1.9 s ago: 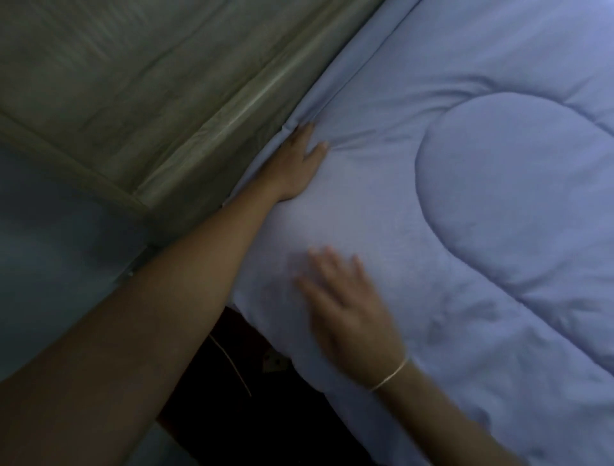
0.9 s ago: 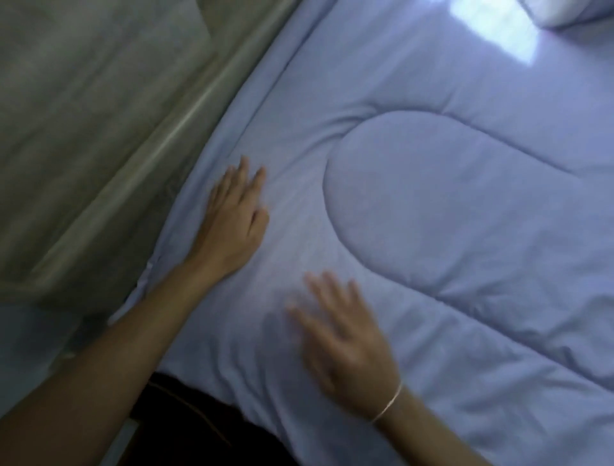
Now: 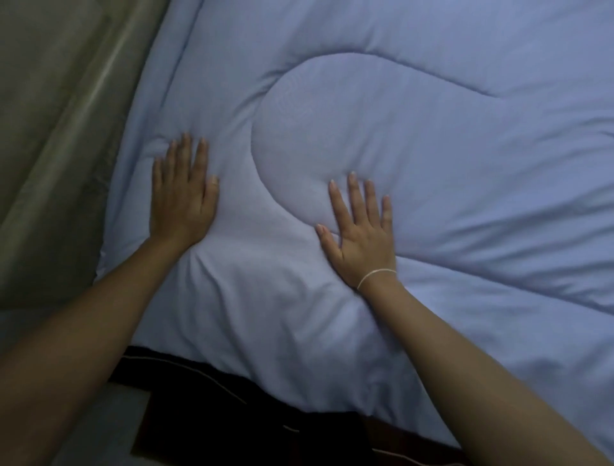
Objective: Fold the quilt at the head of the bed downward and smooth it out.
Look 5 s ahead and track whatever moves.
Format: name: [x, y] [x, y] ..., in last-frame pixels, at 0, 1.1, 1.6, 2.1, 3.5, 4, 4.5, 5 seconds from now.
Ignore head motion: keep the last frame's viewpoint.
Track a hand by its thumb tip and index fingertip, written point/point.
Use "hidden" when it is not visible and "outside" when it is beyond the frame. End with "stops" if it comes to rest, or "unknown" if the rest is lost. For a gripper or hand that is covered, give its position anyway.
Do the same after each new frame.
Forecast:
lavender quilt: [374, 202] [394, 201] [484, 139] [484, 139] [484, 139] [484, 139] [484, 139] outside
left hand: [212, 178]/[200, 145] [162, 327]/[199, 307] [258, 322]/[267, 262] [274, 315]/[283, 267] outside outside outside outside
right hand: [321, 225]/[337, 187] [273, 353]/[260, 332] [298, 350]/[316, 295] [381, 377]/[389, 328] outside outside outside outside

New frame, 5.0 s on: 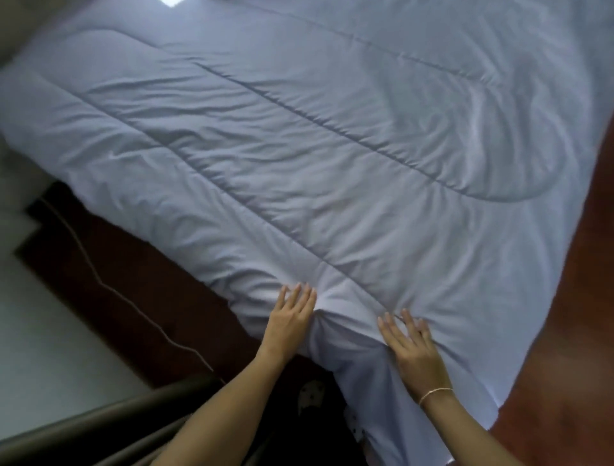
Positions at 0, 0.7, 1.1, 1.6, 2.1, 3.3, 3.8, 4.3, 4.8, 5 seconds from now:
lavender quilt: [326, 163] [347, 187] [362, 220] [367, 222] [367, 203] [300, 153] stops
left hand: [302, 317]/[310, 302] [365, 347]/[360, 300] [364, 284]/[363, 256] [372, 280]/[369, 251] [368, 299]/[360, 269] [461, 298]/[432, 274] [524, 231]/[504, 208] outside outside outside
right hand: [405, 342]/[387, 320] [419, 401]/[448, 349] [389, 378]/[378, 353] [427, 420]/[413, 404] [524, 333]/[551, 330] [527, 304]/[543, 279] outside outside outside outside

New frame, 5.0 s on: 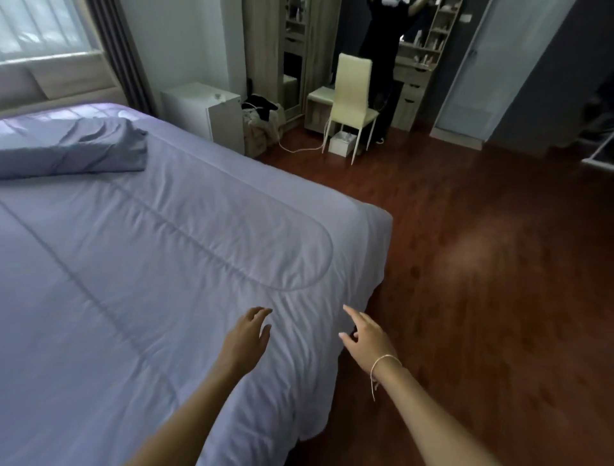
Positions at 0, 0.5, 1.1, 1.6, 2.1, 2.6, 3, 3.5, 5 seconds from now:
lavender quilt: [163, 288] [163, 288] [163, 288] [268, 212] [271, 221] [291, 233] [21, 383] stops
left hand: [269, 322]/[270, 307] [329, 256]/[317, 246] [337, 222]/[320, 218] [349, 219]/[330, 222] [352, 209]/[337, 213] [326, 212]/[312, 210] [325, 211]/[312, 209] [328, 211]/[315, 211] [326, 138]/[313, 138]
right hand: [339, 331]/[343, 302] [392, 237]/[390, 220] [379, 201]/[366, 192] [365, 205]/[361, 210] [365, 204]/[359, 208] [361, 219]/[356, 220] [341, 189]/[335, 186] [339, 189]/[334, 190] [338, 130]/[329, 126]

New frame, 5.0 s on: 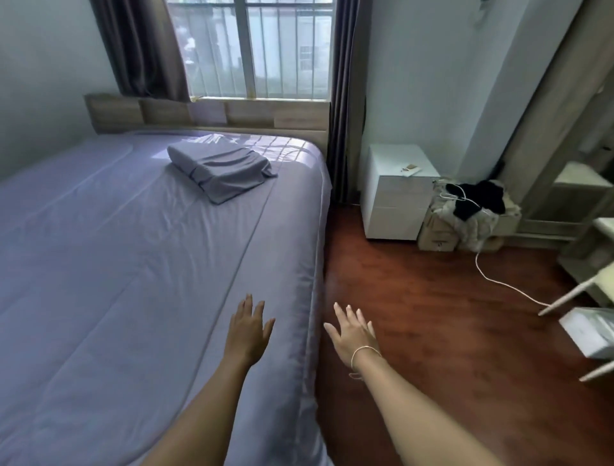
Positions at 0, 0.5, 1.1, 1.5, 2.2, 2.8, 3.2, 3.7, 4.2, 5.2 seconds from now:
lavender quilt: [153, 288] [153, 288] [153, 288] [153, 288] [153, 288] [153, 288] [153, 288] [266, 175] [271, 174] [271, 178]
left hand: [271, 317]/[259, 298] [321, 264]/[307, 249] [326, 188]/[318, 181] [326, 164]/[320, 159] [289, 151]/[281, 150] [276, 157]/[267, 157] [295, 148]/[284, 149] [304, 152]/[298, 151] [309, 151]/[305, 151] [300, 146]/[292, 144]
right hand: [327, 323]/[338, 304] [387, 258]/[390, 245] [373, 184]/[376, 176] [360, 159]/[361, 155] [322, 135]/[321, 134] [295, 147]/[289, 146] [308, 147]/[305, 146] [321, 159]/[321, 159] [330, 160]/[330, 162] [317, 154]/[318, 155]

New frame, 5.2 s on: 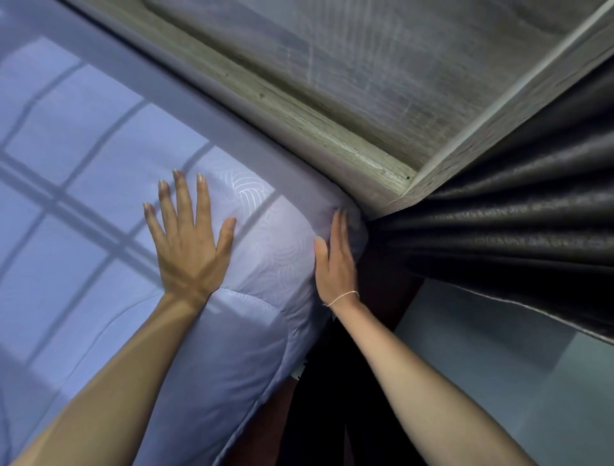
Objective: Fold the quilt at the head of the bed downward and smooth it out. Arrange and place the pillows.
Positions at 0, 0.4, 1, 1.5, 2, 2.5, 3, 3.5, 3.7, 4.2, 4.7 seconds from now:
pillow in lavender case: outside outside outside outside outside outside outside outside outside [22, 302] [56, 332]
left hand: [229, 216]/[198, 179] [225, 216]/[196, 180] [157, 282]/[119, 259] [152, 302]/[112, 275] [131, 319]/[110, 291] outside outside outside outside outside outside
right hand: [320, 236]/[338, 214] [356, 237]/[365, 232] [320, 253]/[342, 225] [220, 212]/[234, 168] [217, 213]/[229, 167] [81, 307]/[65, 250] outside outside outside outside outside/[7, 392]

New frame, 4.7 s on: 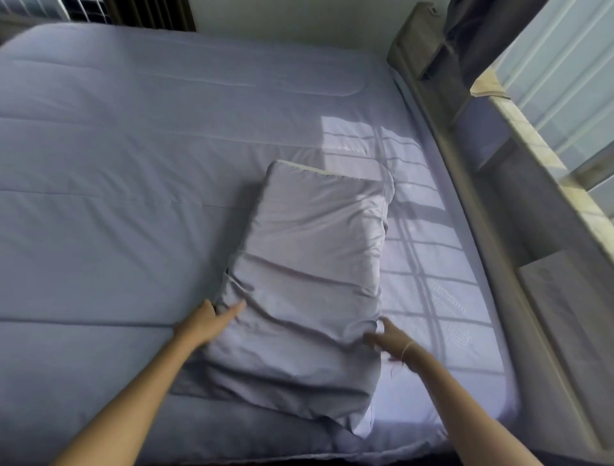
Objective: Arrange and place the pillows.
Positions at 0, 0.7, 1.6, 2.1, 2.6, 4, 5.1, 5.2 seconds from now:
pillow in lavender case: [307, 288] [305, 278] [302, 283] [300, 289] [323, 289] [313, 291] [307, 287] [308, 286]
left hand: [245, 299]/[207, 306] [265, 209]/[245, 211] [286, 219]/[279, 202] [256, 241]/[241, 223] [276, 286]/[263, 293] [272, 220]/[261, 234] [252, 293]/[219, 287] [250, 295]/[220, 289]
right hand: [357, 334]/[372, 320] [354, 237]/[362, 220] [328, 248]/[327, 232] [316, 286]/[317, 263] [372, 254]/[389, 247] [379, 246]/[392, 260] [442, 229]/[447, 234] [452, 235]/[460, 240]

